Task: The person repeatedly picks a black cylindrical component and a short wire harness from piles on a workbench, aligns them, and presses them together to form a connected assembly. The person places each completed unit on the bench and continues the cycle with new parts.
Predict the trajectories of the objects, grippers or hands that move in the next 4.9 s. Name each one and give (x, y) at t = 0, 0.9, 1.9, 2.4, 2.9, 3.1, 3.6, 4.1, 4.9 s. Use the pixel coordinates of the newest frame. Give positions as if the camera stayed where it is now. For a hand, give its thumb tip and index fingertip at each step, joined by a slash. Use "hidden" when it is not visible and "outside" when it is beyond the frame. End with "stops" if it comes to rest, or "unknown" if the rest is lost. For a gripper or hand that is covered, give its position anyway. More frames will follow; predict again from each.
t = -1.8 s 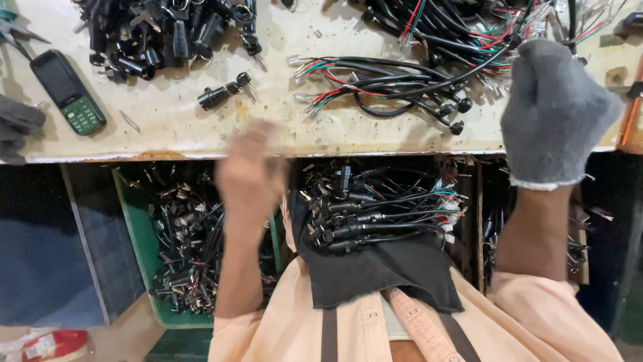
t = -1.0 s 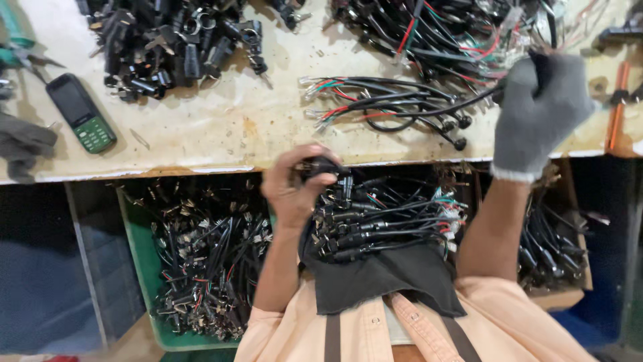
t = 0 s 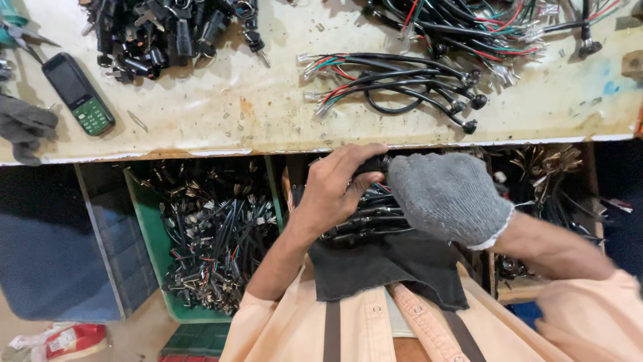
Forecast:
black cylindrical key switch: (370, 166) hidden (352, 235) (352, 235) (352, 235) (352, 235) hidden hidden hidden
black cylindrical key switch: hidden hidden (241, 42) (309, 138) (383, 116) (405, 110) (369, 160) (374, 196) hidden
short black wire harness: (388, 166) (412, 221) (409, 233) (409, 233) (409, 233) (409, 233) hidden hidden hidden
short black wire harness: hidden hidden (470, 57) (450, 80) (547, 123) (609, 150) (501, 186) (427, 218) hidden
left hand: (385, 177)/(381, 148) (389, 231)/(386, 217) (260, 45)/(234, 6) (323, 157)/(310, 115) (429, 119)/(426, 93) (422, 115)/(412, 90) (376, 168)/(380, 143) (389, 211)/(395, 164) (384, 224)/(378, 208)
right hand: (402, 183)/(411, 180) (481, 72)/(486, 59) (514, 39)/(534, 36) outside outside (634, 61)/outside (396, 173)/(405, 171) (400, 208)/(415, 206) (624, 103)/outside

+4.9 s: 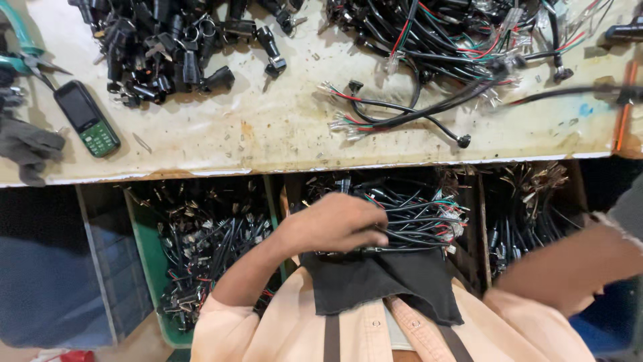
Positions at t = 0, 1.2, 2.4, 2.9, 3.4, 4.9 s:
black cylindrical key switch: (268, 44) (357, 169) hidden hidden hidden hidden
black cylindrical key switch: hidden hidden hidden hidden (335, 153) (373, 200)
short black wire harness: (568, 93) (403, 156) (411, 251) hidden hidden hidden
short black wire harness: hidden hidden hidden (388, 116) (423, 185) (395, 203)
left hand: (381, 240)/(375, 225) (369, 179)/(366, 151) (388, 263)/(383, 248) outside (345, 158)/(342, 132) (382, 212)/(379, 185)
right hand: (597, 123)/(633, 103) (408, 154)/(405, 139) unknown

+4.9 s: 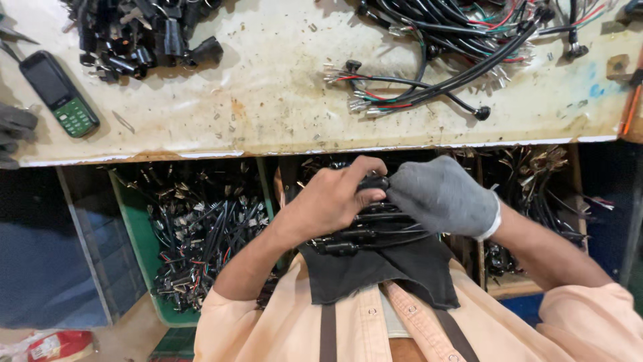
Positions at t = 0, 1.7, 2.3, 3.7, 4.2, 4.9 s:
black cylindrical key switch: hidden hidden (379, 131) (366, 179) hidden hidden
short black wire harness: (462, 77) (354, 87) (387, 73) (383, 180) (401, 236) hidden
short black wire harness: (466, 82) (466, 82) (466, 82) (466, 82) (466, 82) (426, 138)
left hand: (380, 196)/(378, 169) outside (390, 127)/(379, 95) (381, 192)/(375, 158) (378, 257)/(371, 237) (276, 98)/(273, 73)
right hand: (394, 198)/(400, 193) (376, 75)/(370, 64) (434, 63)/(433, 58) (395, 189)/(404, 180) (363, 169)/(357, 149) (429, 139)/(430, 133)

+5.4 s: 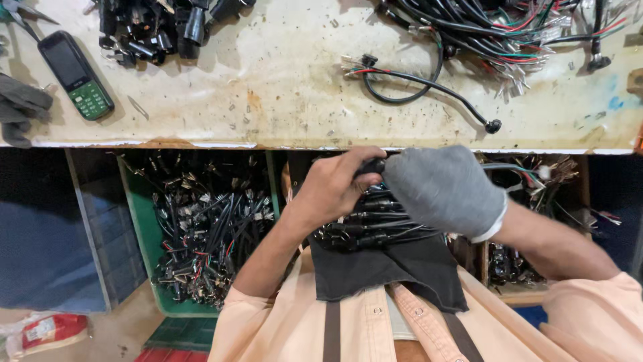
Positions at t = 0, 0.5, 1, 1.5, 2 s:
black cylindrical key switch: hidden hidden hidden outside (369, 149)
short black wire harness: (432, 84) (432, 84) (519, 83) (497, 128) (421, 132)
left hand: (382, 179)/(379, 152) (374, 248)/(383, 228) (351, 112)/(350, 107) outside (379, 155)/(388, 130)
right hand: (392, 180)/(400, 174) (408, 219)/(413, 205) (602, 99)/(587, 93) (499, 74)/(498, 62) (423, 139)/(426, 135)

